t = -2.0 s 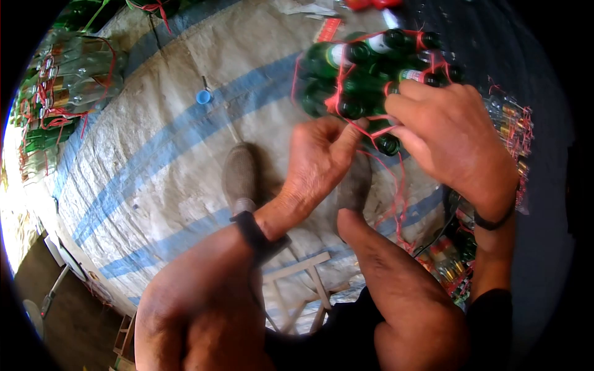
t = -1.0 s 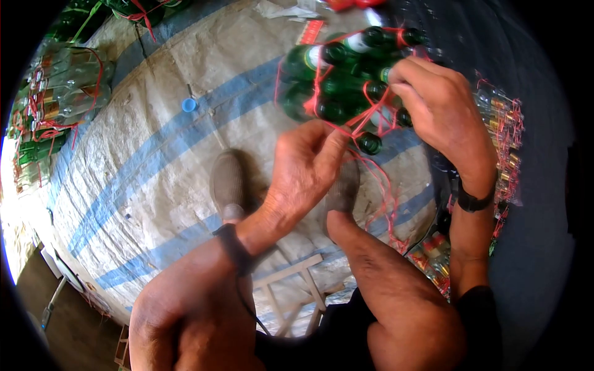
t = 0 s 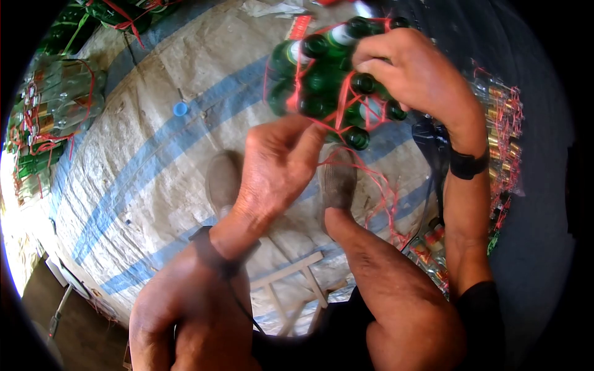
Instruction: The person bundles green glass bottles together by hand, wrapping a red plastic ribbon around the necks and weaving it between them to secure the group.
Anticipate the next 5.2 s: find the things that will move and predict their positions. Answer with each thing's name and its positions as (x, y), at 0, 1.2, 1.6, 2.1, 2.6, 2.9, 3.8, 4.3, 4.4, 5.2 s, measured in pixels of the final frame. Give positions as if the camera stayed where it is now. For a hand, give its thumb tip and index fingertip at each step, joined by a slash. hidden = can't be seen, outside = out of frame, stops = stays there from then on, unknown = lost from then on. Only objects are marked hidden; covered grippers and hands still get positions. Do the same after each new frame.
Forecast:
bundle of green glass bottles: (339, 78) (339, 78) (339, 78) (339, 78) (339, 78) (339, 78) (347, 76) (350, 74) (350, 69) (347, 74)
red plastic ribbon: (336, 129) (323, 120) (334, 114) (321, 112) (317, 114) (312, 114) (310, 112) (312, 135) (322, 143) (341, 146)
left hand: (322, 123)/(327, 129) (302, 125)/(296, 129) (323, 101)/(323, 94) (321, 76)/(312, 76) (304, 75)/(303, 71) (298, 75)/(291, 57) (301, 81)/(293, 33) (309, 114)/(292, 64) (316, 131)/(298, 82) (326, 148)/(308, 124)
right hand: (367, 66)/(367, 71) (329, 124)/(350, 112) (333, 120)/(351, 108) (330, 122)/(347, 109) (331, 125)/(349, 111) (334, 143)/(350, 120) (329, 137)/(347, 116) (363, 140)/(373, 117) (380, 141)/(384, 116) (396, 125)/(396, 100)

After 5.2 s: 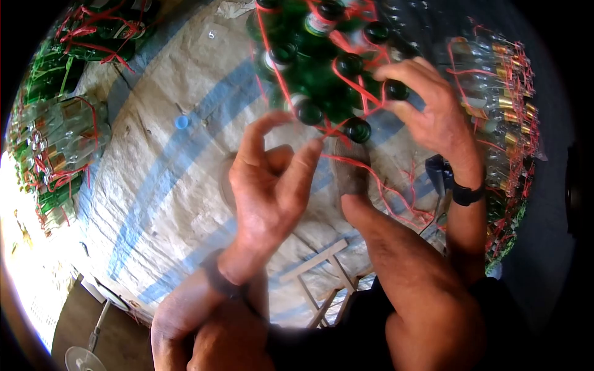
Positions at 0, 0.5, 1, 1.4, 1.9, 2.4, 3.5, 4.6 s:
red plastic ribbon: (329, 134) (333, 136) (338, 131) (338, 133) (340, 140) (344, 130) (319, 169) (329, 123)
left hand: (313, 140)/(292, 118) (319, 146)/(322, 141) (325, 134)/(328, 132) (325, 140)/(331, 138) (334, 144)/(337, 150) (327, 129)/(330, 129) (311, 115)/(317, 130) (314, 118)/(317, 129)
right hand: (392, 100)/(383, 73) (388, 102)/(380, 74) (399, 103)/(383, 66) (375, 102)/(362, 89) (369, 104)/(357, 93) (368, 105)/(353, 93) (355, 120)/(335, 127) (366, 105)/(352, 104)

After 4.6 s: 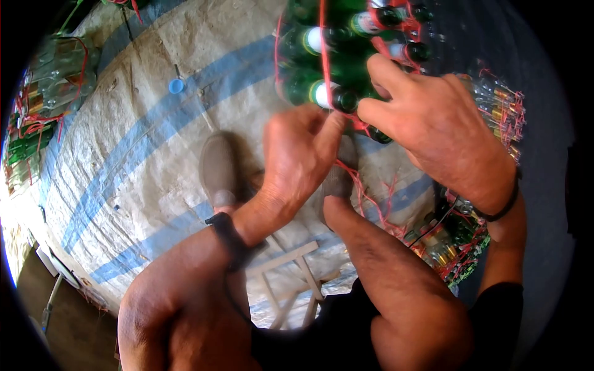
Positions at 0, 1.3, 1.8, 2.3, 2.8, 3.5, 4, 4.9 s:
red plastic ribbon: (353, 119) (365, 121) (365, 120) (366, 119) (364, 119) (363, 119) (344, 117) (338, 113)
left hand: (335, 111)/(331, 123) (350, 116)/(350, 123) (351, 121)/(348, 122) (350, 120)/(351, 115) (349, 117)/(352, 113) (349, 120)/(350, 125) (329, 122)/(327, 123) (317, 123)/(318, 120)
right hand: (398, 111)/(388, 106) (414, 93)/(424, 90) (417, 74)/(426, 73) (412, 57)/(416, 52) (395, 45)/(392, 38) (392, 44)/(401, 46) (395, 94)/(395, 61) (367, 113)/(387, 57)

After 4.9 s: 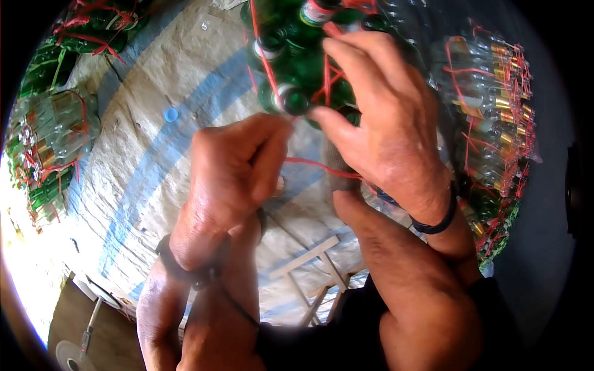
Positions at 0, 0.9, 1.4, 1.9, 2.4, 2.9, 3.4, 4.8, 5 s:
bundle of green glass bottles: (320, 54) (320, 54) (320, 54) (320, 54) (317, 48) (318, 57) (309, 56) (299, 54) (299, 54)
red plastic ribbon: (299, 116) (314, 105) (305, 108) (285, 92) (280, 89) (323, 126) (330, 132) (310, 112) (309, 112)
left hand: (280, 132)/(283, 127) (296, 72)/(294, 72) (280, 75)/(276, 73) (278, 79)/(272, 81) (275, 82)/(277, 83) (320, 122)/(320, 132) (321, 131)/(327, 120) (301, 109)/(307, 115) (302, 108)/(308, 113)
right hand: (335, 106)/(332, 44) (331, 111)/(332, 47) (337, 110)/(332, 43) (331, 140)/(347, 109) (332, 126)/(341, 99) (385, 118)/(384, 88) (387, 117)/(379, 82) (354, 102)/(319, 101) (351, 104)/(319, 105)

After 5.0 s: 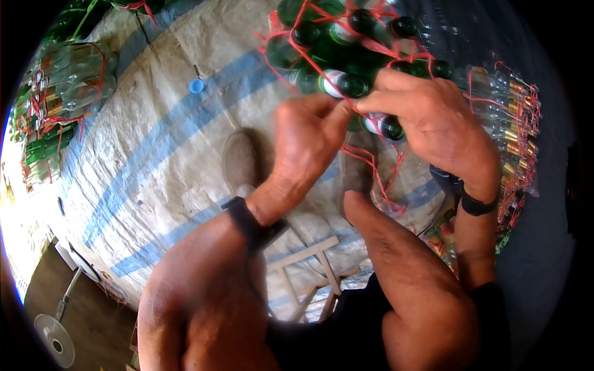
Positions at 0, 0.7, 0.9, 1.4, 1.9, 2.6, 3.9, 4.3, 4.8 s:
red plastic ribbon: (355, 108) (359, 106) (363, 108) (364, 107) (371, 114) (377, 114) (374, 114) (373, 116) (366, 111)
left hand: (346, 102)/(348, 109) (357, 102)/(353, 112) (361, 103)/(357, 113) (358, 104)/(358, 109) (362, 110)/(362, 115) (363, 112)/(366, 118) (367, 108)/(370, 108) (357, 109)/(359, 111) (348, 106)/(346, 110)
right hand: (399, 108)/(370, 102) (404, 104)/(383, 97) (404, 103)/(386, 93) (405, 101)/(395, 92) (399, 113)/(394, 104) (421, 84)/(419, 78) (411, 48)/(407, 42) (414, 52)/(412, 58) (395, 114)/(403, 59)

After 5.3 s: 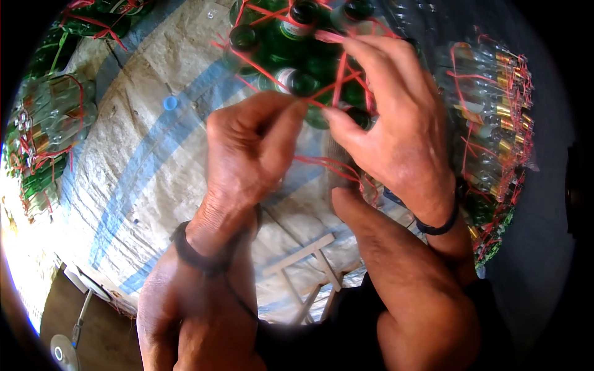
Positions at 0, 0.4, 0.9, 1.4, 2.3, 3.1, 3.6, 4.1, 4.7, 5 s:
bundle of green glass bottles: (314, 52) (314, 52) (314, 52) (314, 52) (314, 52) (314, 52) (314, 52) (313, 52) (301, 58) (304, 59)
red plastic ribbon: (314, 103) (313, 101) (333, 102) (323, 98) (293, 95) (282, 81) (280, 88) (279, 86) (312, 116) (315, 119)
left hand: (300, 105)/(298, 104) (292, 111)/(292, 107) (318, 66)/(323, 61) (318, 48)/(306, 47) (273, 68)/(268, 69) (266, 79)/(269, 71) (265, 80)/(259, 80) (269, 84)/(271, 76) (307, 121)/(312, 110) (307, 120)/(309, 103)
right hand: (349, 104)/(347, 39) (346, 100)/(347, 39) (343, 99)/(346, 38) (344, 103)/(345, 41) (346, 107)/(327, 89) (334, 114)/(326, 90) (373, 123)/(404, 94) (372, 105)/(385, 89) (396, 53)/(391, 29) (399, 67)/(401, 44)

